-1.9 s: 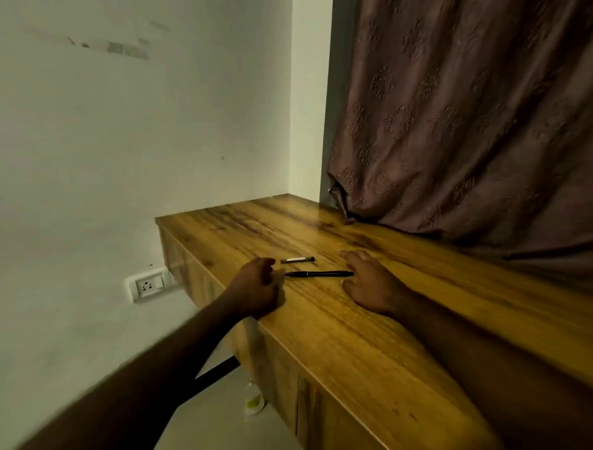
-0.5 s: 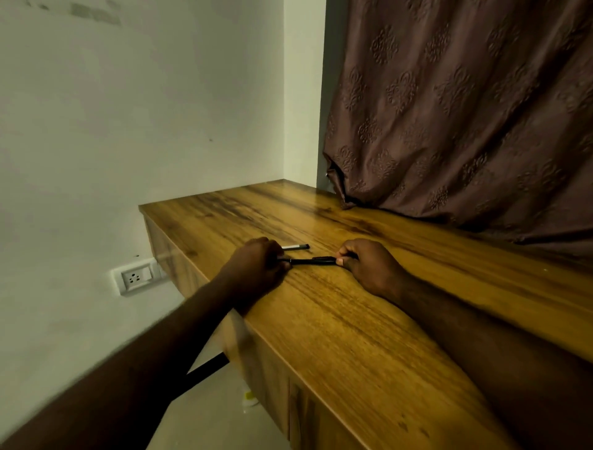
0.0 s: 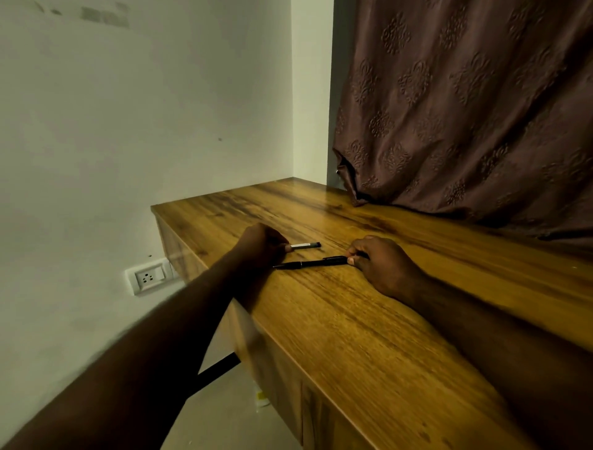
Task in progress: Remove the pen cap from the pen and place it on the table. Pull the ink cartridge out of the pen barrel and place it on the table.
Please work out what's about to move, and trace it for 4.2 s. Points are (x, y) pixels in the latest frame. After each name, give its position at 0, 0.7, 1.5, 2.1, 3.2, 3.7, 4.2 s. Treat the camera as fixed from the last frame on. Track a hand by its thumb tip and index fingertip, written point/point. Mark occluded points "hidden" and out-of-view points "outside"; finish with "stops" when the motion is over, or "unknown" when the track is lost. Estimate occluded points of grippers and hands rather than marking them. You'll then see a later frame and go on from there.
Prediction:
small black pen cap: (349, 260) (349, 260) (377, 257) stops
tiny white pen plug: hidden hidden (349, 259) (347, 256) (348, 261) (385, 261) (385, 260)
left hand: (289, 248)/(287, 245) (282, 222)/(279, 236) (306, 260)/(307, 257) stops
right hand: (348, 256)/(344, 257) (348, 256)/(344, 256) (377, 255)/(375, 256) (382, 244)/(380, 245) (396, 251)/(393, 254) (386, 258)/(386, 257) (387, 257)/(387, 256)

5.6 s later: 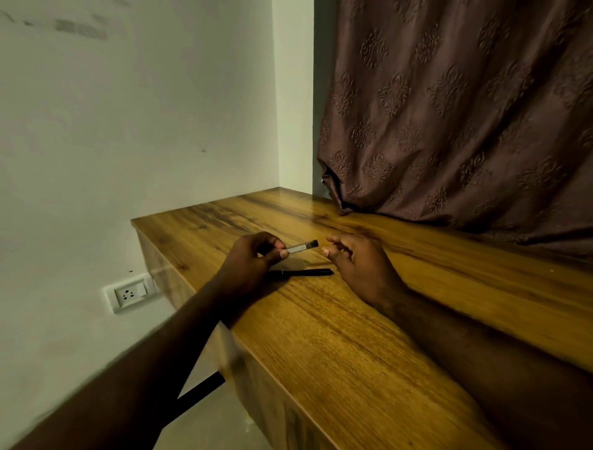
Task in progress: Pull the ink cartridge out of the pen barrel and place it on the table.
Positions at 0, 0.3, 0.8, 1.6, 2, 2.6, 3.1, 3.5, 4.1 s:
clear refill case with white label: (296, 249) (303, 258) (295, 252) (296, 252) (305, 257) (308, 257) (306, 256) (307, 257) (309, 259)
black refill case lid: (314, 243) (322, 255) hidden hidden hidden hidden hidden hidden hidden
left hand: (284, 251)/(284, 250) (296, 260)/(295, 259) (287, 256)/(286, 261) (286, 251)/(289, 250) (292, 256)/(296, 250) (296, 254)/(299, 249) (295, 254)/(300, 249) (297, 257)/(303, 250) (295, 257)/(305, 248)
right hand: (324, 246)/(324, 234) (325, 250)/(324, 256) (331, 260)/(335, 273) (333, 247)/(327, 260) (328, 250)/(319, 267) (326, 252)/(317, 269) (324, 250)/(317, 270) (324, 251)/(319, 271) (324, 253)/(318, 275)

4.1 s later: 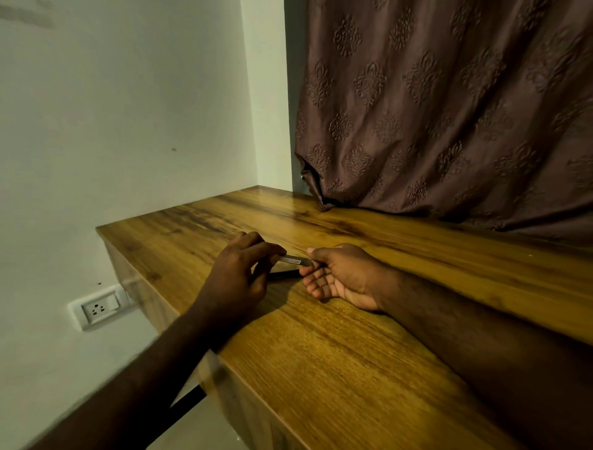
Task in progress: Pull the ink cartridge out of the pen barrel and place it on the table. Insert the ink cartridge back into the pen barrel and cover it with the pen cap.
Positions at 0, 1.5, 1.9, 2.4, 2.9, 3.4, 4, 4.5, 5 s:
clear refill case with white label: (290, 260) (290, 254) (283, 250) (280, 249) (267, 240) stops
thin dark refill lead: hidden (314, 257) (306, 251) (308, 247) (330, 232) (358, 254) (357, 272) (357, 273) hidden
left hand: (274, 258)/(285, 248) (280, 248)/(285, 250) (271, 246)/(278, 251) (269, 246)/(277, 252) (256, 238)/(266, 243) (254, 233)/(262, 236) (256, 234)/(264, 239) stops
right hand: (305, 252)/(300, 276) (316, 235)/(304, 266) (313, 250)/(313, 251) (319, 242)/(319, 250) (347, 228)/(345, 233) (366, 250)/(367, 255) (368, 269)/(372, 276) (368, 270)/(372, 277) (376, 250)/(378, 262)

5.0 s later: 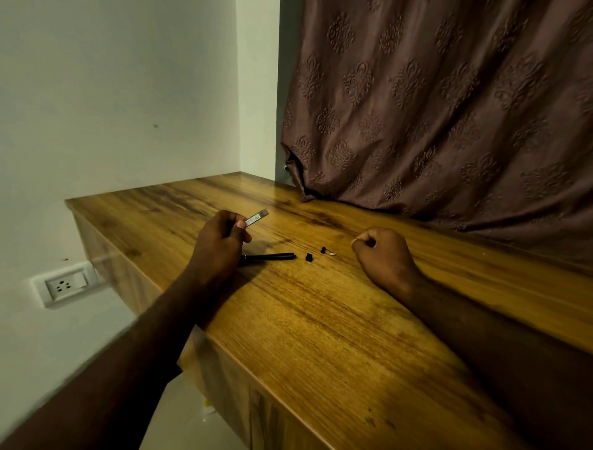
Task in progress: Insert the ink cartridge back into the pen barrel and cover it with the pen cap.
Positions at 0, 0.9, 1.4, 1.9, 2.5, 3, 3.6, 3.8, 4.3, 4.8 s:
clear refill case with white label: (252, 220) (260, 230) (272, 233) (278, 237) (272, 243) (269, 241) (241, 218) (245, 227) (255, 243) (255, 243)
black refill case lid: (309, 257) hidden hidden (302, 236) (292, 249) (292, 244) (255, 212) (259, 226) (266, 244) (266, 244)
left hand: (243, 216)/(250, 223) (252, 226)/(258, 232) (263, 232)/(269, 234) (268, 236)/(274, 237) (267, 237)/(273, 238) (264, 233)/(271, 236) (231, 219)/(235, 217) (234, 228)/(238, 229) (229, 219)/(229, 230) (257, 261)/(253, 249)
right hand: (353, 240)/(354, 250) (311, 236)/(311, 234) (307, 230)/(306, 224) (311, 233)/(300, 226) (298, 247)/(294, 245) (299, 244)/(297, 239) (301, 237)/(294, 230) (293, 242)/(286, 239) (299, 241)/(289, 238) (336, 239)/(342, 249)

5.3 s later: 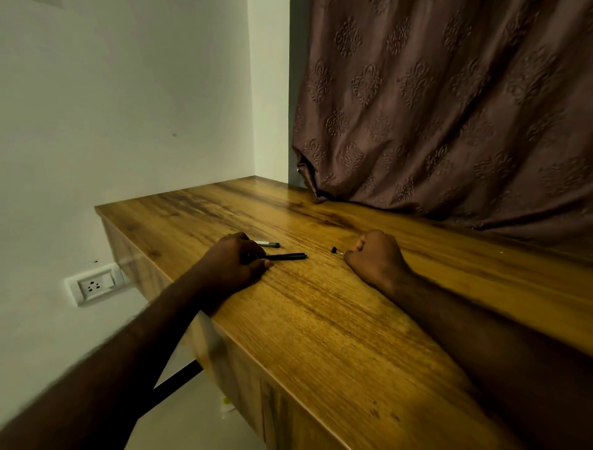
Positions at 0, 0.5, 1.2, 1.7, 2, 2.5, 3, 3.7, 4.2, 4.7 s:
black pen barrel: (273, 257) (276, 251) (266, 236) (267, 239) (269, 242) (277, 246) (280, 248) (282, 248) (282, 244) (274, 235)
left hand: (270, 260)/(267, 254) (275, 254)/(274, 250) (264, 247)/(264, 240) (266, 252)/(266, 241) (268, 257)/(269, 242) (274, 259)/(277, 243) (277, 259)/(279, 245) (280, 257)/(281, 247) (281, 253)/(282, 243) (272, 262)/(273, 235)
right hand: (346, 254)/(354, 260) (341, 238)/(340, 245) (327, 237)/(328, 241) (325, 241)/(326, 243) (324, 243)/(324, 245) (316, 248)/(315, 252) (316, 245)/(313, 247) (317, 239)/(309, 237) (317, 234)/(312, 232) (346, 245)/(344, 249)

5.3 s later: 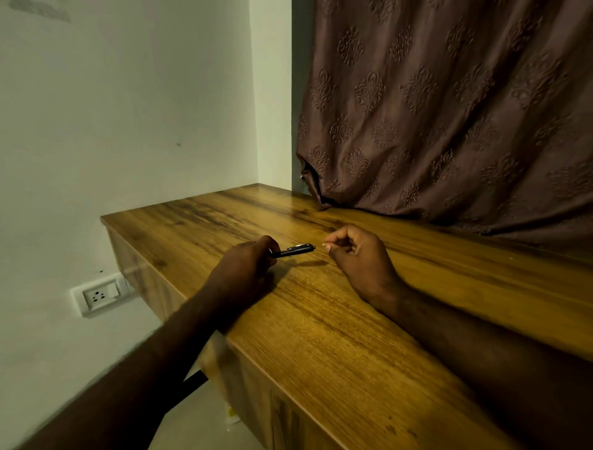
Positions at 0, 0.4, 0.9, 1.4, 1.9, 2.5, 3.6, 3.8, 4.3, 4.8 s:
left hand: (279, 267)/(280, 250) (282, 271)/(283, 254) (280, 274)/(284, 253) (279, 276)/(285, 251) (281, 277)/(284, 251) (282, 279)/(286, 252) (279, 268)/(280, 252) (283, 268)/(280, 252) (278, 273)/(281, 252) (279, 275)/(282, 252)
right hand: (325, 245)/(323, 243) (322, 247)/(318, 243) (323, 248)/(320, 247) (324, 247)/(318, 251) (326, 238)/(319, 252) (322, 242)/(321, 255) (346, 255)/(343, 255) (345, 257)/(338, 258) (321, 243)/(318, 240) (323, 242)/(319, 240)

